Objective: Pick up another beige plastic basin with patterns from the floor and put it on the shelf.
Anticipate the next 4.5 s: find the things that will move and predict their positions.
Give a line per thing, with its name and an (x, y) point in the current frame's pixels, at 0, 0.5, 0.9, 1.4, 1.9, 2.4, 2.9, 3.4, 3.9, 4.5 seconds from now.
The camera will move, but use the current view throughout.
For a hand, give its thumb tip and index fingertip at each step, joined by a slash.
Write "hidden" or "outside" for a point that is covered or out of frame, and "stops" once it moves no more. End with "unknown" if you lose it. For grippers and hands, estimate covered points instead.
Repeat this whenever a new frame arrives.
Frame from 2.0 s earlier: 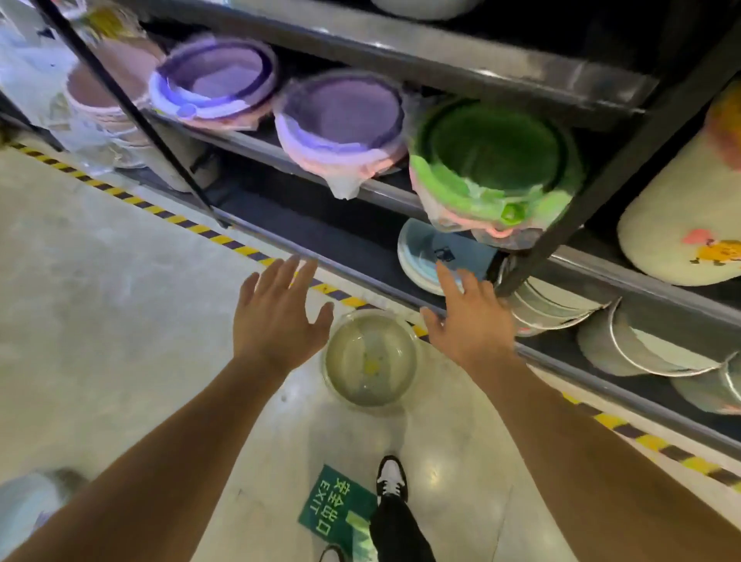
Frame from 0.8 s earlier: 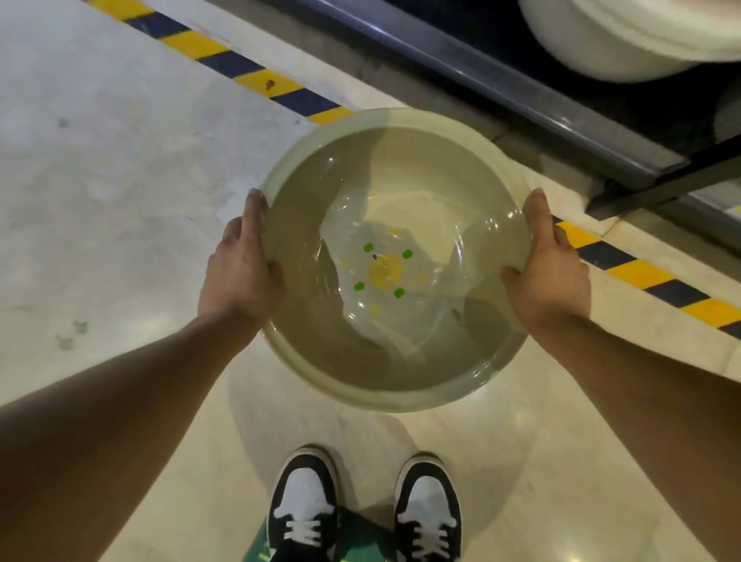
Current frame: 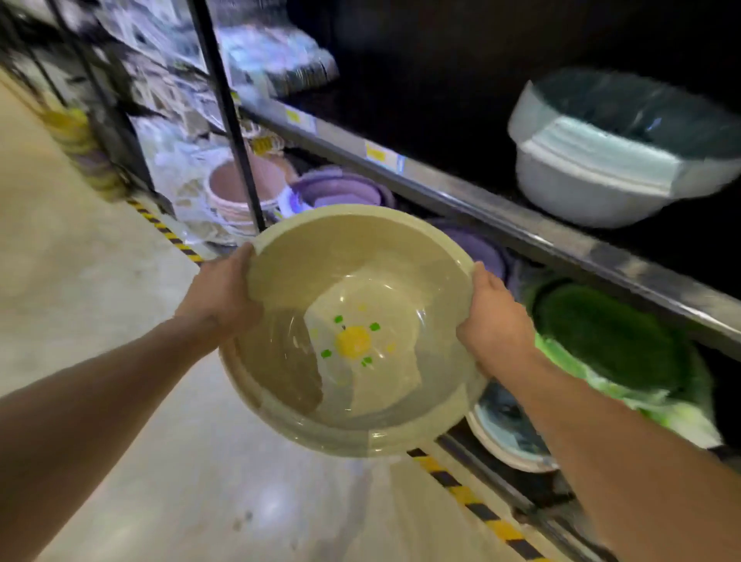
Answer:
beige patterned plastic basin: (357, 330) (266, 102) (178, 35) outside hidden hidden hidden hidden hidden hidden
left hand: (252, 306)/(253, 261) outside outside unknown
right hand: (467, 325)/(479, 267) (461, 35)/outside outside outside unknown

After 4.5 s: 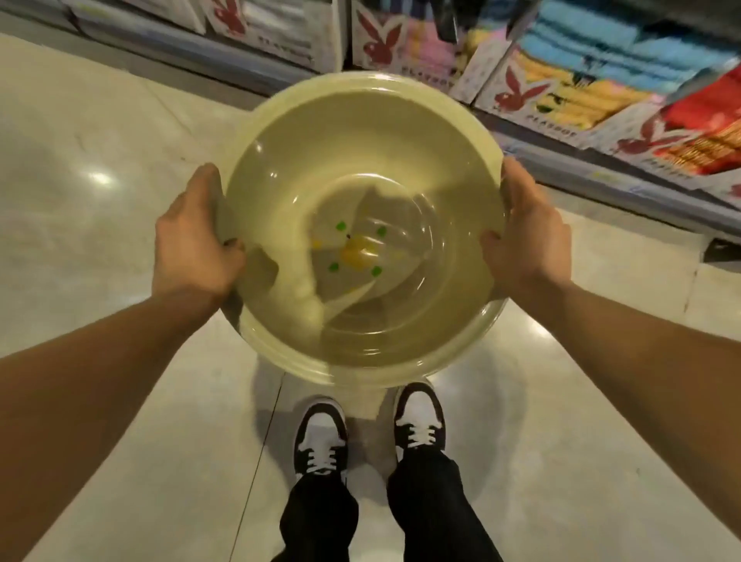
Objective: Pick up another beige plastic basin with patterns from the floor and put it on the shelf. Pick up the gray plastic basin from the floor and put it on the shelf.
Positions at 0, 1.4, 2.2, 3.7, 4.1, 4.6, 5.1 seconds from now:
beige patterned plastic basin: (364, 228) (367, 259) stops
left hand: (234, 243)/(226, 188) (290, 13)/outside unknown
right hand: (501, 233)/(496, 158) (623, 40)/outside unknown

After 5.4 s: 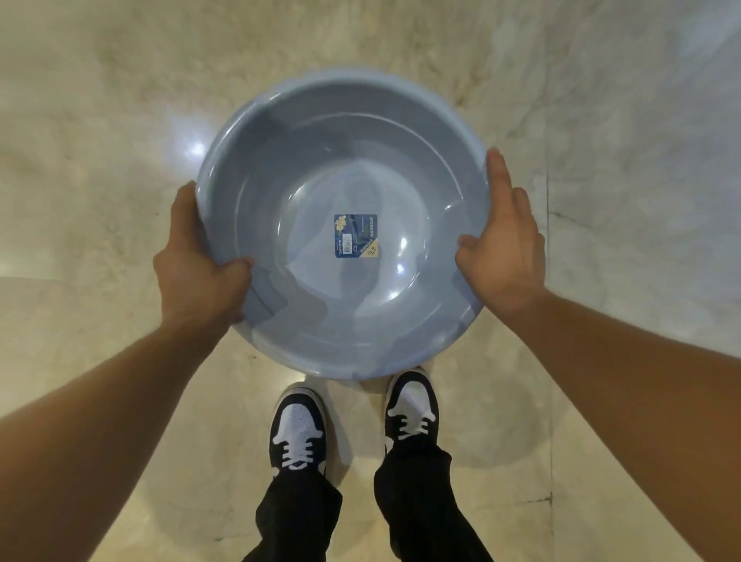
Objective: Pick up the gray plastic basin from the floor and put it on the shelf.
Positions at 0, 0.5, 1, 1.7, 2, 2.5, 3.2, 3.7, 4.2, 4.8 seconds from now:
gray plastic basin: (345, 224) hidden hidden hidden hidden hidden hidden outside outside outside

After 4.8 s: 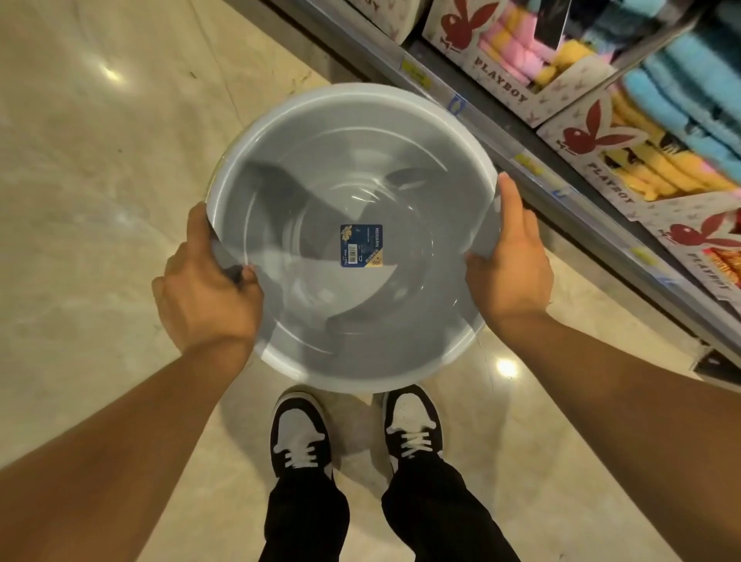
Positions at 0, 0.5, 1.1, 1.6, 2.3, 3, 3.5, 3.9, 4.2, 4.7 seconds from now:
gray plastic basin: (354, 236) (346, 231) (345, 239) (348, 235) (227, 189) hidden hidden hidden hidden hidden
left hand: (244, 272)/(218, 217) (236, 261)/(199, 210) (247, 266)/(195, 205) (253, 269)/(190, 223) (25, 275)/outside unknown
right hand: (470, 252)/(510, 174) (463, 255)/(495, 176) (456, 254)/(489, 179) (446, 249)/(494, 192) (433, 169)/(480, 10) unknown

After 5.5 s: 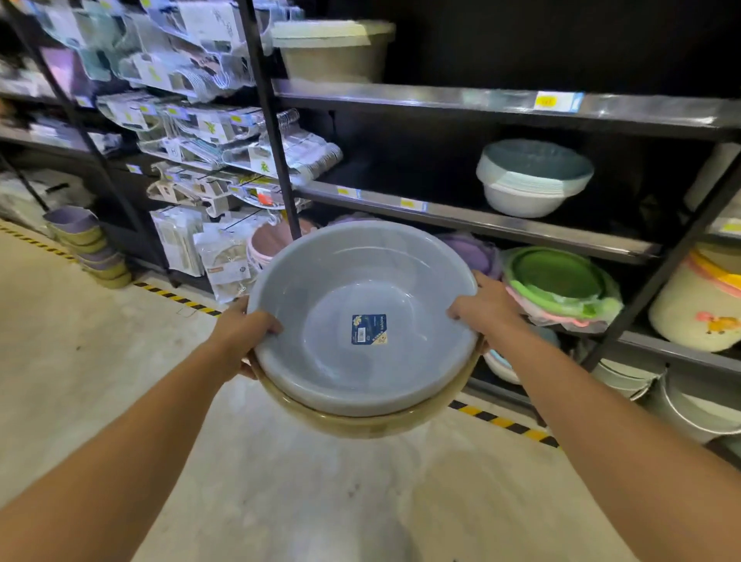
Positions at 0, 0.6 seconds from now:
beige patterned plastic basin: (364, 430) (359, 322)
beige patterned plastic basin: (364, 423) (359, 320)
gray plastic basin: (364, 317) (362, 261)
left hand: (277, 329)/(272, 305) (311, 260)/(306, 246)
right hand: (450, 309)/(455, 284) (419, 259)/(424, 239)

